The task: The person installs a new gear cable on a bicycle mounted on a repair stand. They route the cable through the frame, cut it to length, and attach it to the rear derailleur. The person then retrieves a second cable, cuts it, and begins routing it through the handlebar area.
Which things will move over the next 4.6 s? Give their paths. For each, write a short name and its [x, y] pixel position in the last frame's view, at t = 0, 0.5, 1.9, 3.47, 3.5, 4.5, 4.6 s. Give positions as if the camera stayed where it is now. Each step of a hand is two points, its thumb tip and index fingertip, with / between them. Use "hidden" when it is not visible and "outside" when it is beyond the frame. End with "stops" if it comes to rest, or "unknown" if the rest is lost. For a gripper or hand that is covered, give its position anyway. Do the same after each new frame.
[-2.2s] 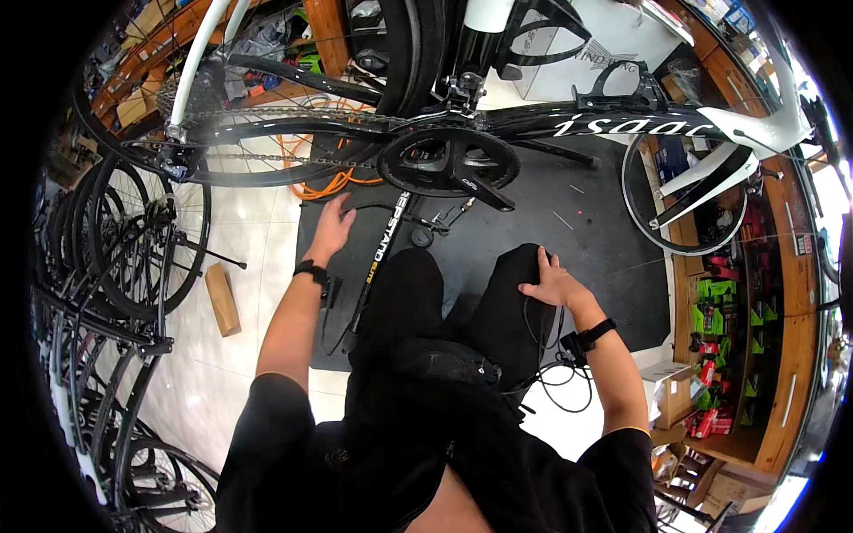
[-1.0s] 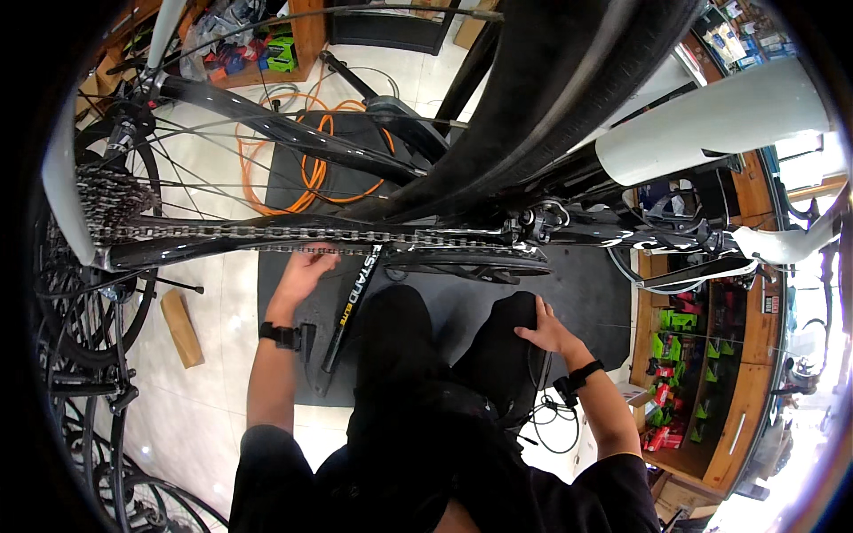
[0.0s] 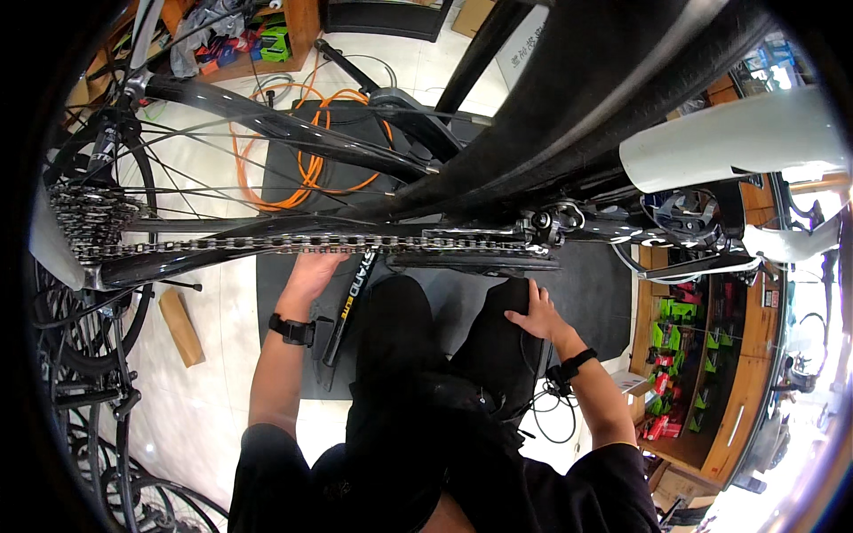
thin silver gear cable: hidden [371, 246] [309, 190] [755, 237] [760, 247] [737, 258] [734, 256]
left hand: [342, 248]/[340, 228] [362, 234]/[364, 223] [324, 204]/[333, 200] [509, 272]/[508, 202] [516, 269]/[515, 199] [509, 373]/[526, 347] [539, 369]/[561, 324]
right hand: [508, 316]/[536, 279] [517, 342]/[523, 308] [275, 180]/[330, 165] [760, 235]/[715, 210] [757, 252]/[716, 220] [788, 281]/[744, 226] [789, 285]/[745, 227]

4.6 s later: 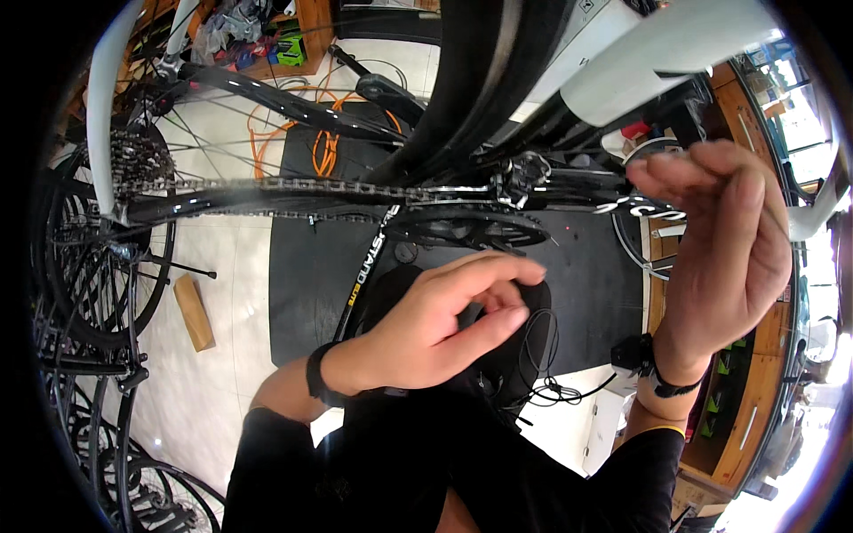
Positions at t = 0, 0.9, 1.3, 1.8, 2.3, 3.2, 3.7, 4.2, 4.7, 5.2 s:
thin silver gear cable: [693, 167] [608, 215] [578, 229] [492, 202] [515, 164] [560, 164] [590, 165] [583, 134] [507, 238] [484, 245]
left hand: [517, 318]/[539, 274] [598, 223]/[595, 242] [597, 274]/[593, 267] [411, 267]/[410, 267] [376, 256]/[368, 251] [429, 211]/[440, 185] [435, 209]/[451, 185] [426, 206]/[439, 190] [400, 194]/[430, 181] [405, 192]/[431, 183]
right hand: [763, 187]/[699, 137] [624, 286]/[612, 249] [584, 197]/[546, 220] [515, 228]/[502, 227] [554, 188]/[539, 202] [576, 195]/[569, 211] [633, 149]/[602, 169] [626, 138]/[590, 144] [534, 270]/[521, 254] [522, 278]/[508, 262]

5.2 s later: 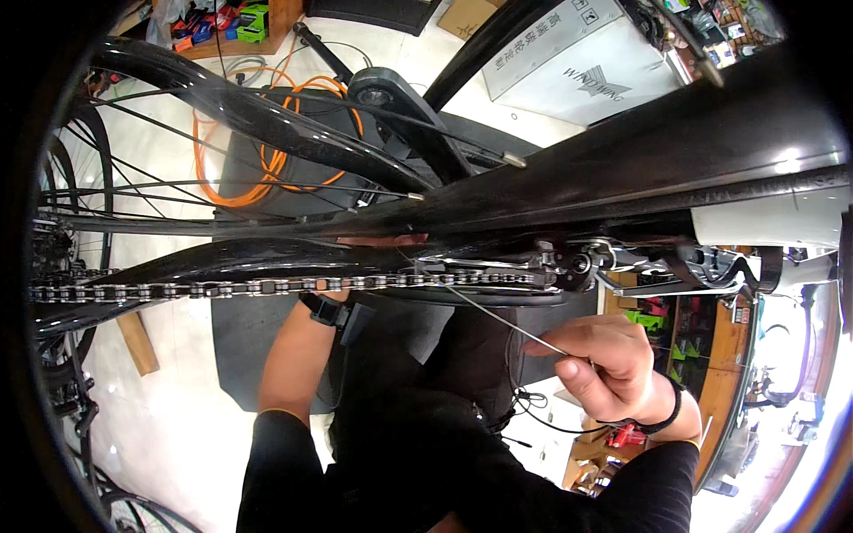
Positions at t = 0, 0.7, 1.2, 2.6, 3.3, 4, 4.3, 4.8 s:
thin silver gear cable: [507, 321] [490, 311] [504, 312] [561, 347] [574, 444] [647, 474] [673, 490] [702, 475]
left hand: [378, 215]/[410, 204] [373, 216]/[403, 209] [372, 222]/[397, 211] [307, 362]/[308, 351] [286, 441]/[286, 426] [256, 532]/[256, 517] outside outside
right hand: [553, 365]/[536, 344] [546, 362]/[531, 339] [549, 358]/[535, 338] [584, 406]/[565, 399] [587, 460]/[568, 450] [619, 515]/[610, 505] [645, 526]/[634, 516] [710, 476]/[699, 468]

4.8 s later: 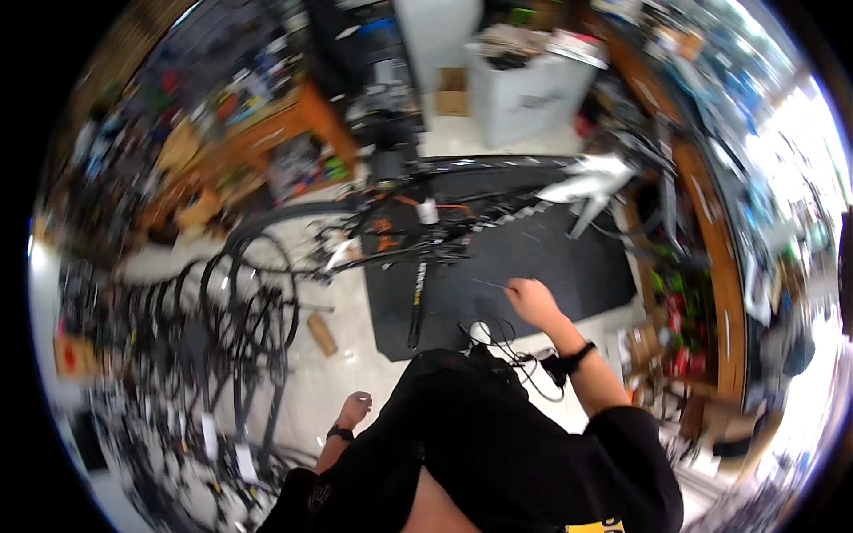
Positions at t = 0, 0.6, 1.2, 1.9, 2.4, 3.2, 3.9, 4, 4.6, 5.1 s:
thin silver gear cable: [488, 284] [484, 290] [475, 299] hidden hidden hidden hidden hidden hidden hidden
wooden drawer with metal handle: [267, 135] [267, 135] [267, 135] [267, 135] [267, 135] [281, 132] [268, 157] [267, 163] stops
left hand: [371, 401]/[372, 397] [392, 432]/[389, 429] [306, 406]/[305, 399] [218, 272]/[218, 263] [247, 176]/[246, 168] [279, 155]/[277, 137] [267, 210]/[270, 186] [265, 216]/[269, 193] [264, 232]/[270, 212] [264, 224]/[270, 205]
right hand: [509, 291]/[511, 290] [507, 288]/[509, 286] [499, 306]/[504, 309] [395, 230]/[396, 233] [406, 297]/[409, 300] [365, 357]/[368, 359] [386, 339]/[389, 344] [389, 338]/[393, 343] [390, 320]/[402, 325] [391, 316]/[412, 323]

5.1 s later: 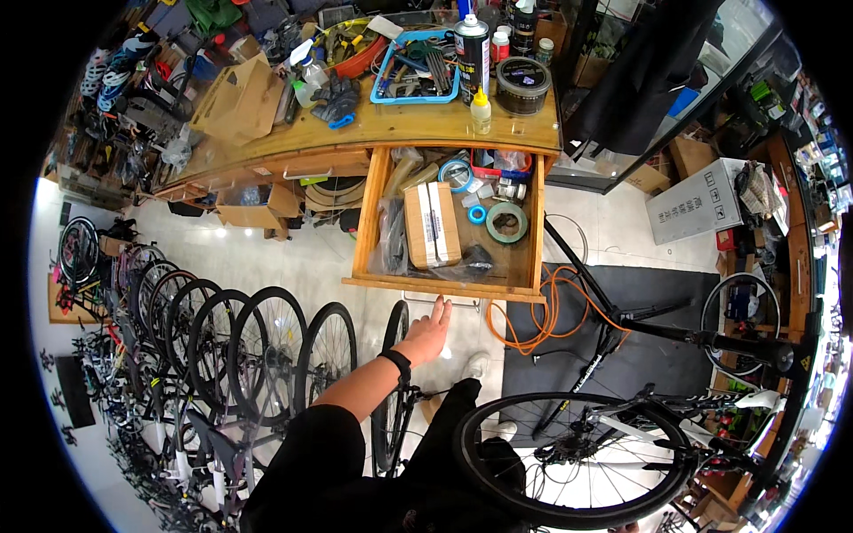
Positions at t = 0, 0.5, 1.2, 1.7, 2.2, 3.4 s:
left hand: [435, 337]/[445, 303] [434, 343]/[438, 320] [337, 345]/[335, 327] [509, 496]/[536, 478] [522, 519]/[550, 493] outside/[584, 530]
right hand: [623, 504]/[627, 500] [638, 503]/[632, 506] [656, 492]/[648, 491] [658, 484]/[641, 492] [671, 472]/[652, 476] outside/[592, 525]

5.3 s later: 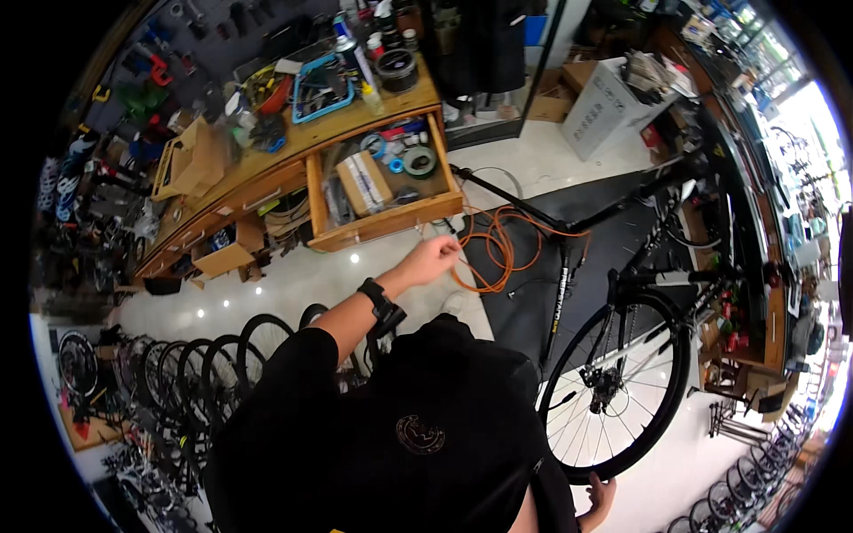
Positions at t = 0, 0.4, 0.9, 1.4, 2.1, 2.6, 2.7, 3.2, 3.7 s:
black and white road bicycle: [653, 293] [648, 285] [654, 270] stops
thin translucent cable liner tubing: hidden hidden [300, 90] [302, 91] [261, 78] [253, 60] [254, 62] [267, 74] [267, 74]
left hand: [457, 258]/[458, 251] [340, 179]/[342, 177] [284, 115]/[285, 114] [291, 101]/[290, 101] [243, 70]/[245, 67] [235, 44]/[234, 43] [237, 44]/[238, 42] [316, 104]/[321, 100] [304, 95]/[303, 98]
right hand: [590, 476]/[600, 473] [653, 429]/[665, 430] [638, 455]/[649, 456] [606, 487]/[605, 490] [577, 422]/[579, 431] [566, 406]/[565, 411] [563, 403]/[562, 407] [556, 431]/[555, 432] [550, 427]/[550, 428]

